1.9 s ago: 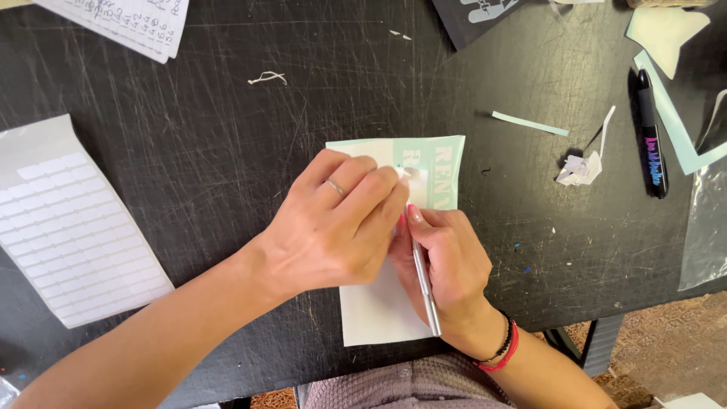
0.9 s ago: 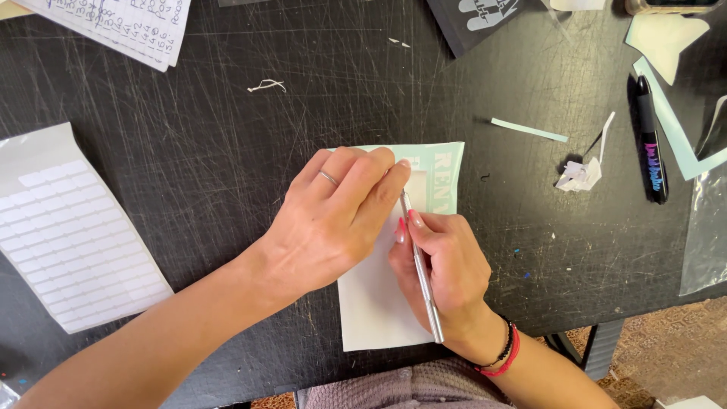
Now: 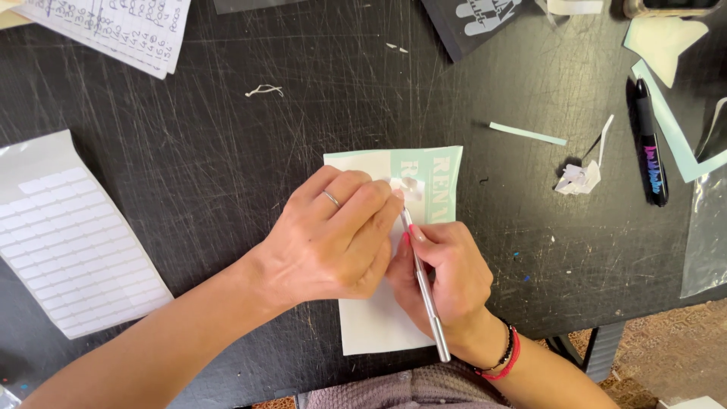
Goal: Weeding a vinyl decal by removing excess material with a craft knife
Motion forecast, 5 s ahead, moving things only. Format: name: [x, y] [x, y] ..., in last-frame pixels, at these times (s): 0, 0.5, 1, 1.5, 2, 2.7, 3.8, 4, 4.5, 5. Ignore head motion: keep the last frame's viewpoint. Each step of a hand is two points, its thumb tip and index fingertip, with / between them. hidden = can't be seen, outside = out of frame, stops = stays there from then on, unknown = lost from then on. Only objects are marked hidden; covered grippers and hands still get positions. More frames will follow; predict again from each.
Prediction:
silver craft knife: [425, 284] [477, 284] [437, 329] [520, 178] [490, 130] [524, 143] [531, 198] [534, 196] [526, 200] [516, 204]
white and mint vinyl decal sheet: [393, 250] [395, 254] [367, 239] [357, 228] [358, 220] [357, 218] [356, 217] [356, 213] [357, 215] [355, 224]
left hand: [386, 218]/[394, 200] [384, 217]/[396, 200] [390, 209]/[397, 192] [402, 217]/[394, 198] [407, 219]/[398, 184] [402, 216]/[398, 187] [394, 208]/[390, 191] [386, 201]/[391, 189] [390, 206]/[385, 199] [381, 208]/[383, 204]
right hand: [405, 235]/[413, 243] [441, 284]/[438, 269] [406, 352]/[405, 301] [482, 172]/[470, 152] [413, 160]/[465, 118] [521, 147]/[480, 127] [459, 189]/[468, 193] [461, 188]/[473, 191] [460, 189]/[469, 191] [491, 212]/[446, 179]

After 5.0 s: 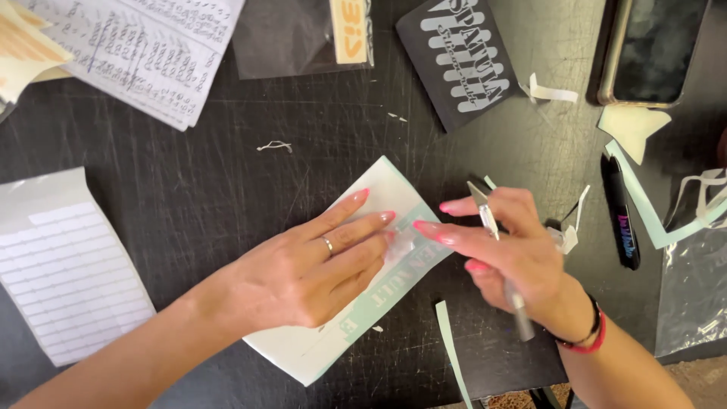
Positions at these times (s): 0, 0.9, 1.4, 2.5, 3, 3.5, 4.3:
silver craft knife: [501, 261] [447, 298] [449, 293] [447, 295] [449, 295] [455, 290] [508, 288]
left hand: [376, 257]/[378, 252] [408, 265]/[424, 253] [390, 261]/[383, 266] [389, 275]/[389, 264] [388, 273]/[384, 270] [387, 269]/[380, 272] [395, 263]/[392, 264]
right hand: [478, 267]/[438, 231] [434, 259]/[440, 269] [439, 257]/[437, 268] [433, 255]/[435, 267] [441, 256]/[436, 268] [439, 264]/[431, 266] [457, 278]/[450, 270]

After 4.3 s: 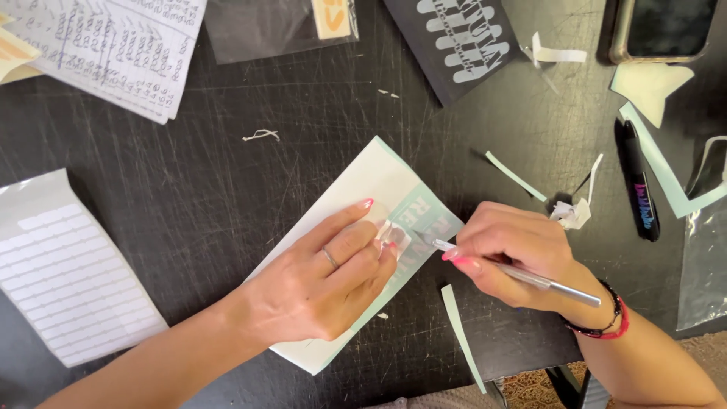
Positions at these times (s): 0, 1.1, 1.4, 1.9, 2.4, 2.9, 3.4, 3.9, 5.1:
silver craft knife: [513, 270] [501, 269] [499, 270] [488, 267] [487, 266] [502, 271] [489, 271] [491, 272] [481, 282]
left hand: [392, 250]/[390, 252] [394, 247]/[389, 248] [381, 237]/[374, 248] [377, 236]/[376, 246] [385, 241]/[380, 251] [400, 259]/[378, 261] [390, 260]/[373, 259] [392, 256]/[373, 257] [394, 259]/[374, 268]
right hand: [459, 262]/[453, 254] [446, 251]/[451, 251] [446, 251]/[449, 251] [436, 249]/[439, 246] [437, 248]/[437, 245] [448, 252]/[448, 250] [439, 249]/[444, 251] [438, 250]/[442, 248] [430, 254]/[433, 251]

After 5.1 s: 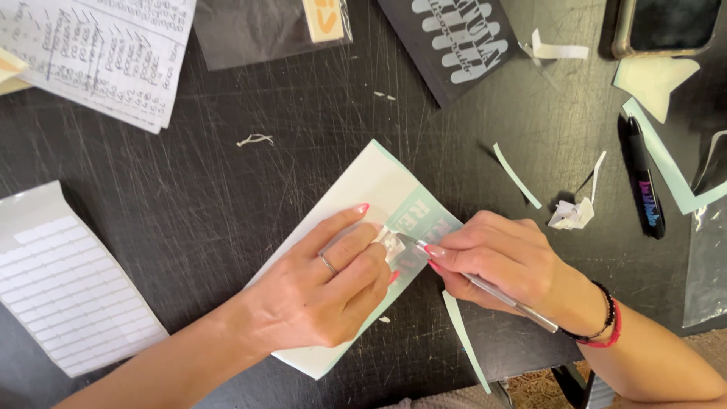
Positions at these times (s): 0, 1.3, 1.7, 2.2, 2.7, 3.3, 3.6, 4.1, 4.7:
silver craft knife: [484, 285] [478, 290] [473, 289] [474, 287] [476, 284] [449, 287] [452, 287] [478, 300] [467, 303]
left hand: [394, 265]/[375, 274] [387, 264]/[374, 273] [388, 264]/[375, 271] [386, 272]/[370, 279] [388, 274]/[375, 275] [375, 282]/[361, 289] [380, 290]/[365, 291] [395, 290]/[376, 290] [377, 291]/[363, 292]
right hand: [431, 257]/[435, 254] [438, 257]/[444, 258] [437, 255]/[443, 259] [437, 255]/[445, 259] [433, 277]/[431, 258] [413, 279]/[426, 255] [421, 271]/[426, 255] [448, 281]/[440, 267] [433, 281]/[437, 278]

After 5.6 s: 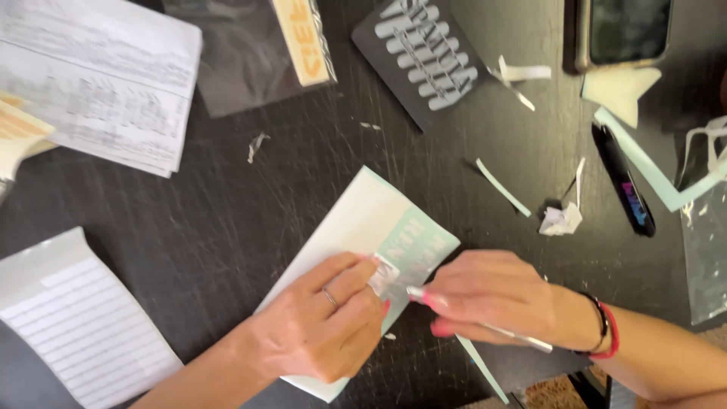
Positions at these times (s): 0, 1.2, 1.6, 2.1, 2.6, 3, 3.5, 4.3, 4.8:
silver craft knife: [475, 319] [531, 233] [545, 242] [539, 264] [474, 319] [476, 313] [470, 314] [468, 314] [477, 318]
white and mint vinyl decal sheet: [354, 282] [361, 256] [355, 286] [346, 314] [341, 311] [343, 283] stops
crumpled wad of excess white vinyl: [383, 276] [387, 274] [387, 293] [379, 293] [371, 293] [374, 277] stops
left hand: [390, 305]/[368, 315] [384, 304]/[372, 301] [384, 303]/[353, 325] [383, 338]/[353, 344] [372, 325]/[356, 335] [373, 313]/[356, 324] [372, 313]/[358, 322] [374, 320]/[358, 328] [373, 319]/[358, 329]
right hand: [440, 320]/[441, 301] [516, 245]/[504, 213] [512, 227]/[513, 190] [493, 241]/[493, 217] [420, 294]/[423, 292] [430, 297]/[430, 292] [423, 289]/[425, 289] [425, 290]/[424, 288] [432, 300]/[432, 296]

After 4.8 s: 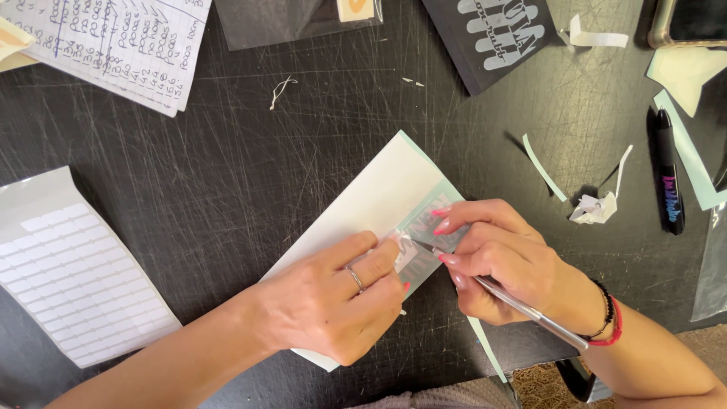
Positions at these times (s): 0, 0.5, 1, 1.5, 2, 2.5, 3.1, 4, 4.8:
silver craft knife: [504, 297] [509, 294] [512, 299] [508, 300] [507, 299] [521, 301] [471, 327] [459, 319] [462, 319]
right hand: [459, 275]/[458, 271] [464, 270]/[462, 271] [464, 273]/[464, 277] [457, 268]/[467, 279] [459, 263]/[463, 275] [475, 274]/[474, 278] [435, 285]/[453, 288] [428, 281]/[441, 281] [428, 282]/[443, 281]

